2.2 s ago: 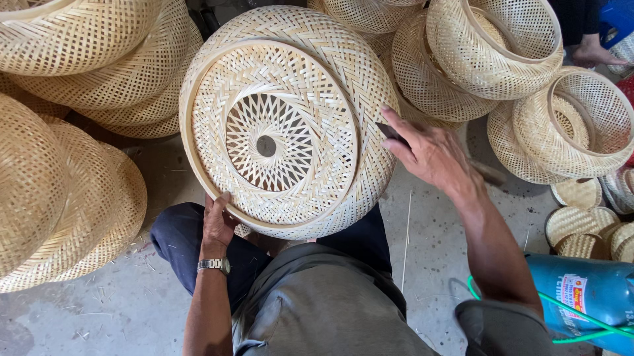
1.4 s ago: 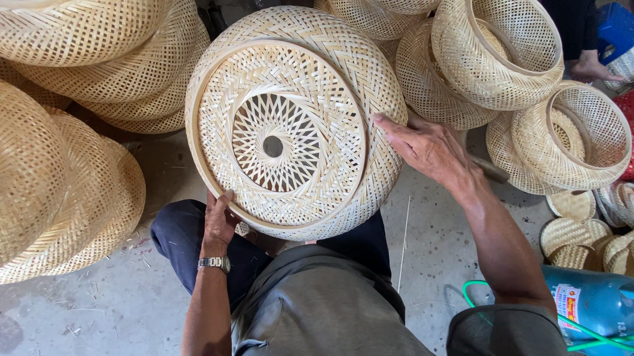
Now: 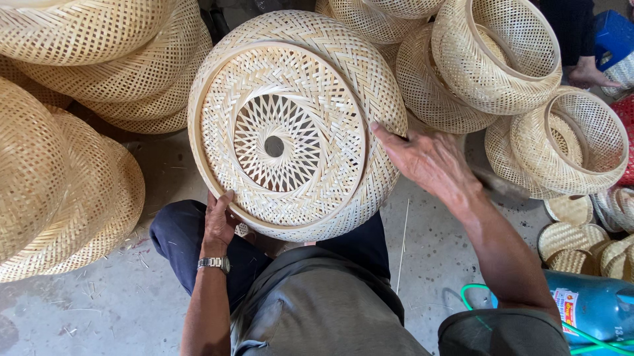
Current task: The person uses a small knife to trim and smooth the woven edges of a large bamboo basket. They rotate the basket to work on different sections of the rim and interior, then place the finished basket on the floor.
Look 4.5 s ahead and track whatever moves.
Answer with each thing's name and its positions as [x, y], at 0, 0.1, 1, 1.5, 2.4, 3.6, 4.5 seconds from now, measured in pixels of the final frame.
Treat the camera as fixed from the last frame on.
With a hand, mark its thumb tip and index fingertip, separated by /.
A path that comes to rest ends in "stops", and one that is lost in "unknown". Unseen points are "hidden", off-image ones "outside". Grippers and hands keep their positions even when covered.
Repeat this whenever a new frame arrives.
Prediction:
large woven bamboo basket: [296, 126] [296, 125] [294, 127] [297, 121] [279, 80] [264, 76] [286, 91]
small wooden-handled knife: [451, 166] [446, 176] [428, 191] [407, 204] [418, 163] [383, 169] [428, 160]
left hand: [230, 193]/[221, 175] [230, 193]/[222, 176] [228, 192]/[224, 180] [226, 185]/[232, 180] [217, 156]/[227, 156] [226, 168]/[220, 160] [243, 169]/[208, 159]
right hand: [391, 148]/[372, 124] [389, 157]/[368, 134] [406, 164]/[413, 146] [394, 165]/[400, 140] [398, 128]/[412, 92] [358, 120]/[361, 93] [366, 152]/[357, 120]

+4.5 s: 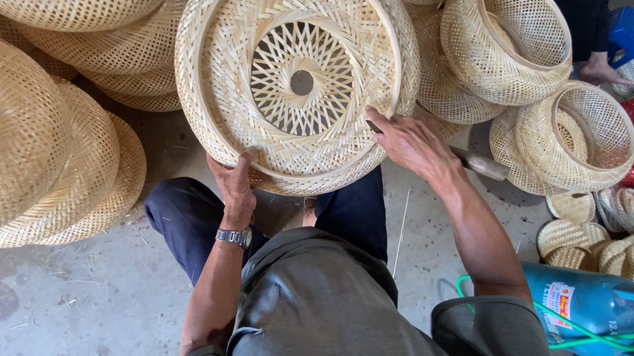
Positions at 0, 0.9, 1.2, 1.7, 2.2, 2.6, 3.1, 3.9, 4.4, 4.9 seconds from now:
small wooden-handled knife: [438, 149] [429, 155] [429, 157] [429, 158] [417, 157] [438, 160] [432, 157] [421, 187] [431, 179] [427, 170]
right hand: [376, 140]/[369, 107] [373, 141]/[370, 107] [374, 142]/[372, 108] [374, 139]/[367, 114] [384, 124]/[378, 100] [383, 140]/[374, 121] [376, 142]/[369, 115] [391, 159]/[386, 138] [382, 159]/[386, 122] [372, 150]/[370, 120]

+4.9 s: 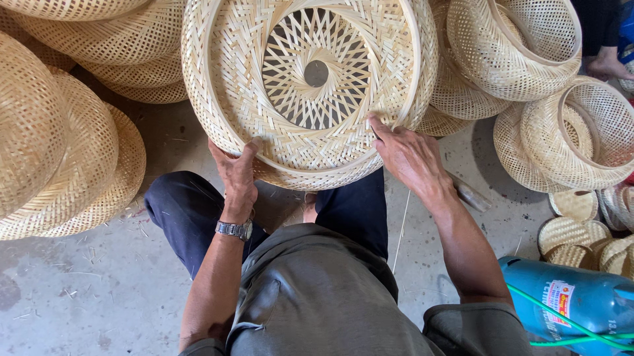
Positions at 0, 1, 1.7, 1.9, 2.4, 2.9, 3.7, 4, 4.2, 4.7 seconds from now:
small wooden-handled knife: [432, 166] [443, 200] [412, 195] [399, 191] [388, 183] [397, 195] [422, 214] [466, 187] [487, 160] [490, 153]
left hand: [257, 144]/[216, 128] [256, 151]/[224, 131] [259, 158]/[223, 133] [261, 159]/[221, 135] [267, 165]/[218, 142] [266, 166]/[218, 145] [260, 166]/[220, 146] [261, 154]/[218, 133] [261, 144]/[215, 122] [262, 140]/[213, 118]
right hand: [377, 145]/[375, 115] [433, 162]/[447, 139] [397, 157]/[413, 123] [390, 146]/[408, 114] [385, 134]/[405, 112] [395, 145]/[405, 123] [414, 179]/[429, 160] [415, 165]/[422, 127] [415, 153]/[407, 118] [412, 147]/[408, 127]

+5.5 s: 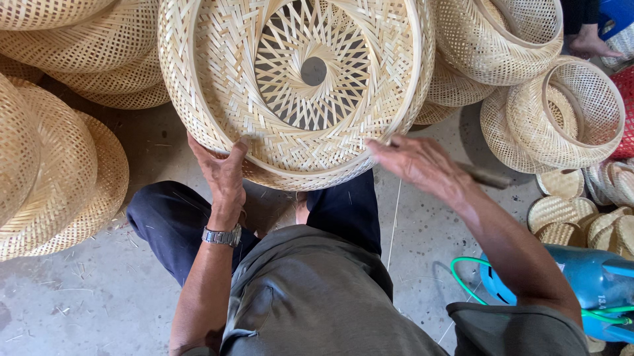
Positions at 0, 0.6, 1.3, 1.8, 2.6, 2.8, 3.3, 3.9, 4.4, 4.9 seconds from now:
large woven bamboo basket: [296, 55] [297, 54] [311, 51] [312, 52] [311, 52] [302, 54] [293, 66] [302, 70] [330, 62] [441, 46]
small wooden-handled knife: [444, 163] [467, 172] [482, 155] [479, 158] [467, 169] [454, 177] [401, 214] [440, 135] [482, 89] outside
left hand: [244, 145]/[194, 123] [244, 146]/[196, 123] [251, 132]/[188, 103] [251, 133]/[188, 104] [249, 132]/[188, 104] [247, 143]/[188, 117] [264, 178]/[201, 163] [269, 190]/[203, 178] [281, 200]/[259, 174] [259, 154]/[213, 108]
right hand: [383, 161]/[367, 149] [416, 154]/[423, 116] [404, 150]/[404, 133] [404, 157]/[415, 137] [398, 161]/[401, 121] [397, 160]/[402, 129] [417, 168]/[408, 158] [426, 112]/[430, 112] [453, 55]/[466, 47] outside

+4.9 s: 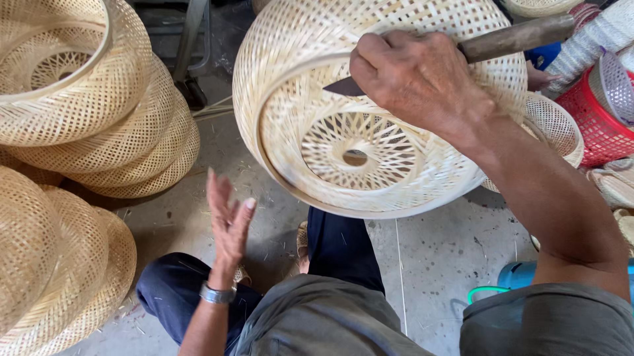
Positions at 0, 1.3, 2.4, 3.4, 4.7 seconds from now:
large woven bamboo basket: [376, 99] [356, 135] stops
small wooden-handled knife: [451, 55] [407, 276] [429, 155] [432, 153] [446, 192]
left hand: [253, 206]/[209, 175] [279, 138]/[238, 82] [283, 144]/[241, 89] stops
right hand: [378, 66]/[368, 61] [426, 227]/[387, 229] [401, 142]/[418, 97] [396, 135]/[400, 101] [424, 158]/[435, 128]

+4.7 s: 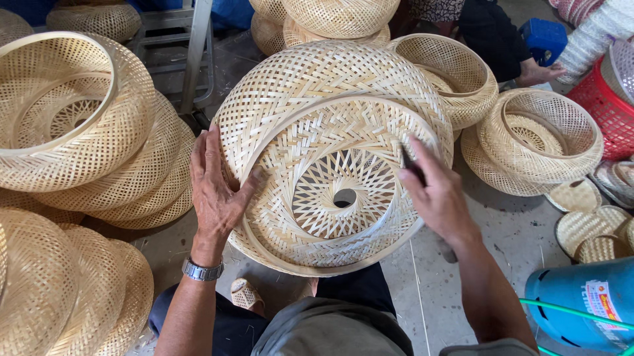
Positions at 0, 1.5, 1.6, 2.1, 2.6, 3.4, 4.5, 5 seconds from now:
large woven bamboo basket: [333, 156] [329, 161] [327, 161] [328, 159] [327, 160] [324, 160] [303, 155] [296, 154]
small wooden-handled knife: [429, 203] [408, 180] [423, 183] [407, 203] [387, 195] [396, 203] [435, 237] [411, 247]
left hand: [261, 173]/[214, 127] [261, 176]/[213, 132] [258, 176]/[212, 133] [258, 178]/[211, 134] [259, 183]/[211, 138] [258, 182]/[208, 140] [220, 181]/[178, 141] [211, 183]/[170, 148]
right hand: [404, 170]/[411, 139] [386, 138]/[393, 116] [413, 136]/[423, 114] [386, 165]/[394, 131] [375, 149]/[396, 114] [389, 150]/[397, 125] [453, 196]/[440, 188] [412, 203]/[403, 207]

